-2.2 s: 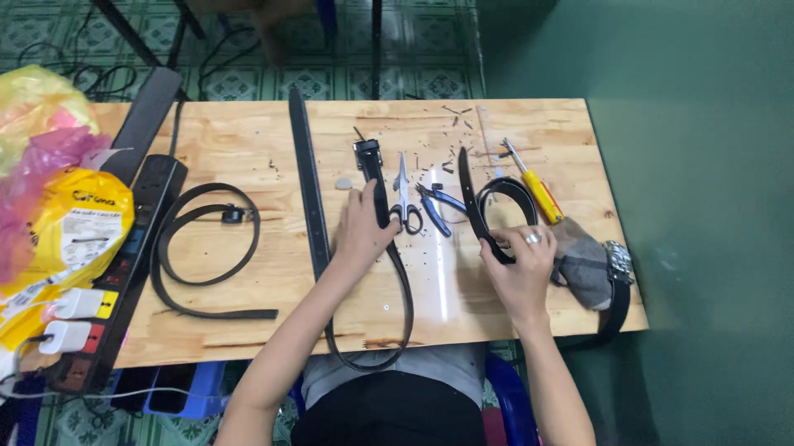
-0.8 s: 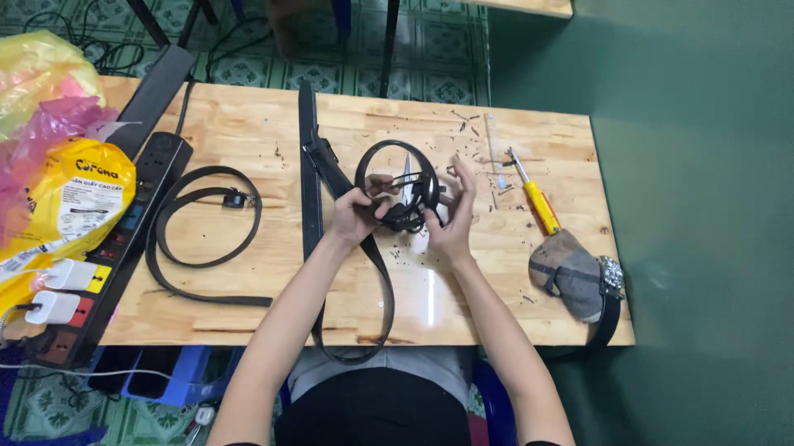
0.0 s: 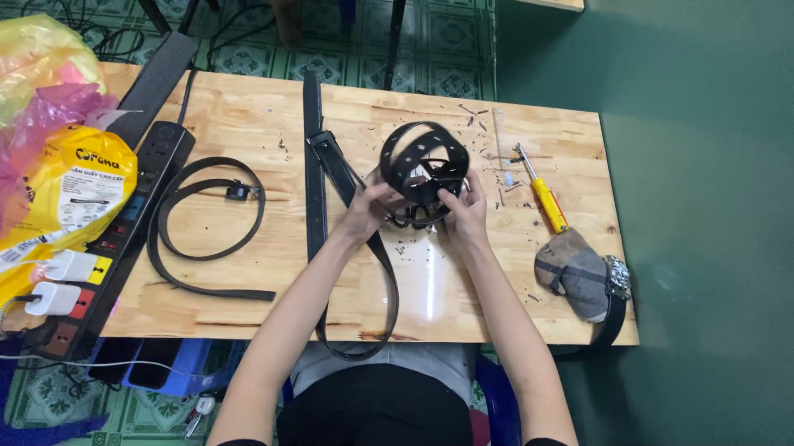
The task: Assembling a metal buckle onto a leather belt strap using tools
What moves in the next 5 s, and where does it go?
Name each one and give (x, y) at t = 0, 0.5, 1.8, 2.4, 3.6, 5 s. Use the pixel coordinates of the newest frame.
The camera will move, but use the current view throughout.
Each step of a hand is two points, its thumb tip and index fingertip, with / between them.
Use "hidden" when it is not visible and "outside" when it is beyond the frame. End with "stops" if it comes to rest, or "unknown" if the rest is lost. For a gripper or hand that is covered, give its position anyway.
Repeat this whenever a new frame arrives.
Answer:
wide black perforated belt with pin buckle: (424, 176) (461, 154) (573, 191) (532, 304) (424, 197) (438, 262)
left hand: (396, 187)/(400, 159) (398, 176)/(342, 146) (511, 251)/(470, 214) (412, 197)/(451, 159) outside (418, 201)/(411, 170)
right hand: (440, 190)/(457, 166) (465, 178)/(484, 158) (524, 251)/(561, 236) (599, 430)/(625, 420) (563, 392)/(538, 408) (599, 285)/(631, 288)

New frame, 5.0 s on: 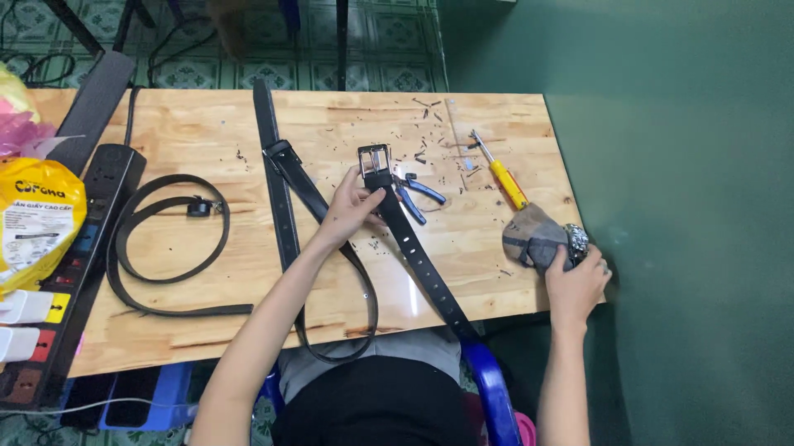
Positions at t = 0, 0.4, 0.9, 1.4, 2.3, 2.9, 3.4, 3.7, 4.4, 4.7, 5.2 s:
black belt with ornate silver buckle: (576, 245) (586, 212) (443, 160) (443, 169) stops
right hand: (563, 249)/(591, 248) (572, 210)/(599, 203) (435, 166)/(445, 141) (432, 172)/(444, 151) (437, 174)/(461, 159) (425, 172)/(442, 155) (430, 173)/(460, 163) (428, 173)/(438, 153) (435, 170)/(466, 170) (431, 173)/(448, 154) (430, 175)/(457, 150)

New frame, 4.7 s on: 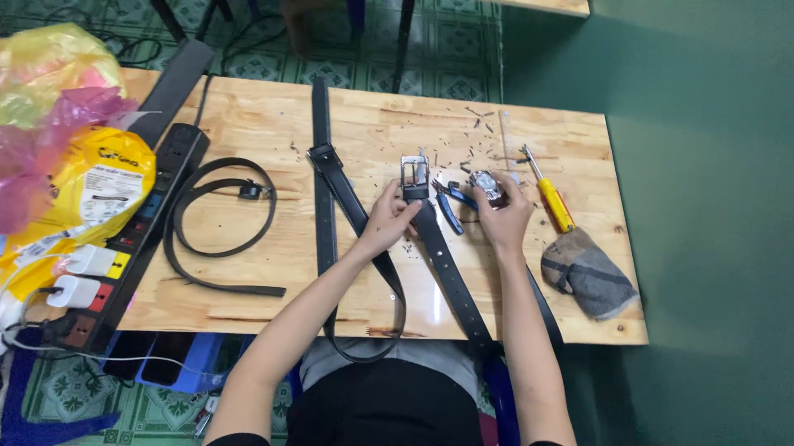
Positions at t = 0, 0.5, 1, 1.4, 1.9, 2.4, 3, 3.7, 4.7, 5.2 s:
black belt with ornate silver buckle: (489, 188) (489, 189) (487, 193) (485, 192) (481, 193) (446, 213) (443, 214) (437, 208) stops
left hand: (418, 204)/(415, 180) (418, 204)/(416, 179) (419, 203)/(417, 180) (419, 203)/(417, 181) (417, 203)/(416, 180) (431, 219)/(416, 190) (427, 208)/(410, 198) (425, 201)/(409, 194) stops
right hand: (475, 187)/(495, 171) (473, 190)/(505, 168) (468, 191)/(482, 173) (469, 190)/(479, 173) (463, 197)/(480, 170) (433, 224)/(441, 197) (428, 222)/(438, 192) (427, 213)/(450, 177) (429, 220)/(465, 192) (426, 216)/(455, 179)

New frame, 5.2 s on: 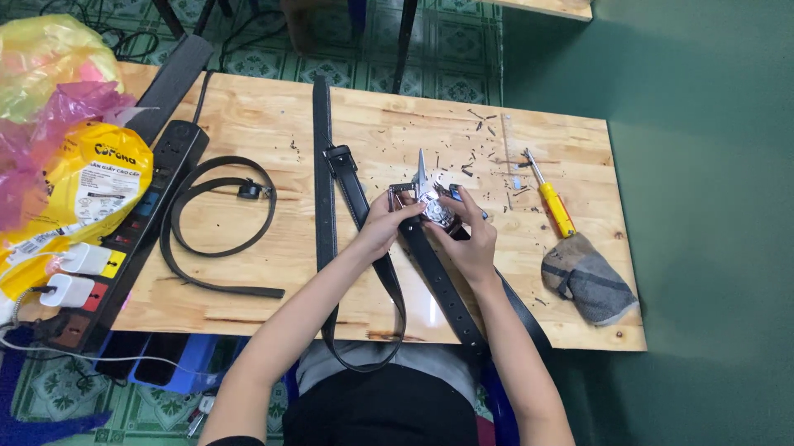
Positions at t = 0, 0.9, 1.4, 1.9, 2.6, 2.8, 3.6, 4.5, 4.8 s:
right hand: (428, 221)/(459, 184) (427, 223)/(455, 190) (427, 221)/(460, 186) (428, 224)/(466, 199) (423, 224)/(451, 190) (425, 226)/(466, 193) (426, 223)/(465, 185) (427, 223)/(458, 186) (429, 227)/(474, 190)

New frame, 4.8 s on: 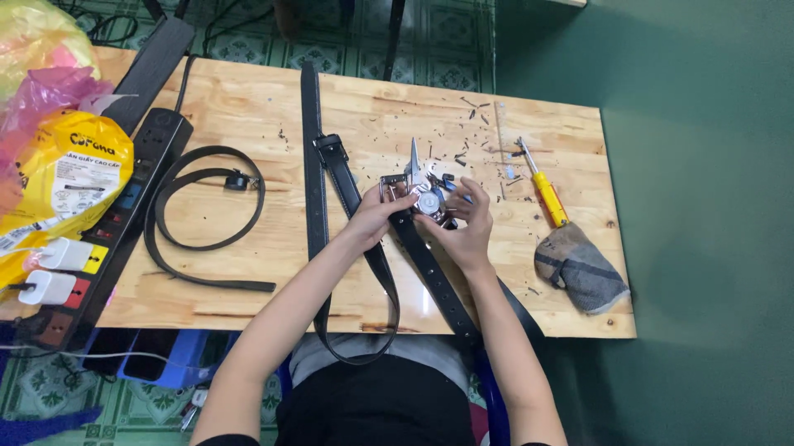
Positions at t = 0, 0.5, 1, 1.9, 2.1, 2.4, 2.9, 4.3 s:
right hand: (423, 217)/(468, 179) (419, 212)/(451, 171) (421, 211)/(449, 174) (425, 218)/(442, 185) (422, 217)/(454, 178) (420, 218)/(440, 186) (421, 222)/(440, 181) (422, 222)/(445, 179)

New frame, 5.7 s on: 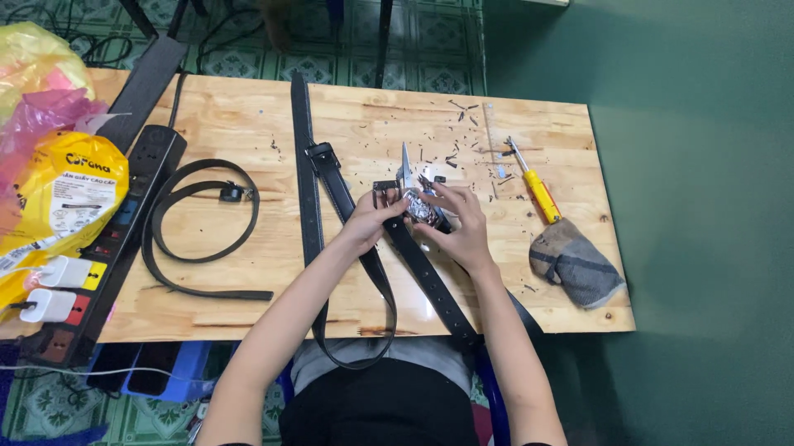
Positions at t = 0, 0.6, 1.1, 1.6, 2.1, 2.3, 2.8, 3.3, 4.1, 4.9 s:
right hand: (415, 224)/(432, 184) (415, 222)/(432, 177) (424, 220)/(454, 184) (413, 223)/(437, 174) (418, 221)/(447, 188) (416, 223)/(434, 184) (413, 224)/(420, 193) (412, 222)/(419, 194) (414, 222)/(430, 209) (412, 226)/(432, 211)

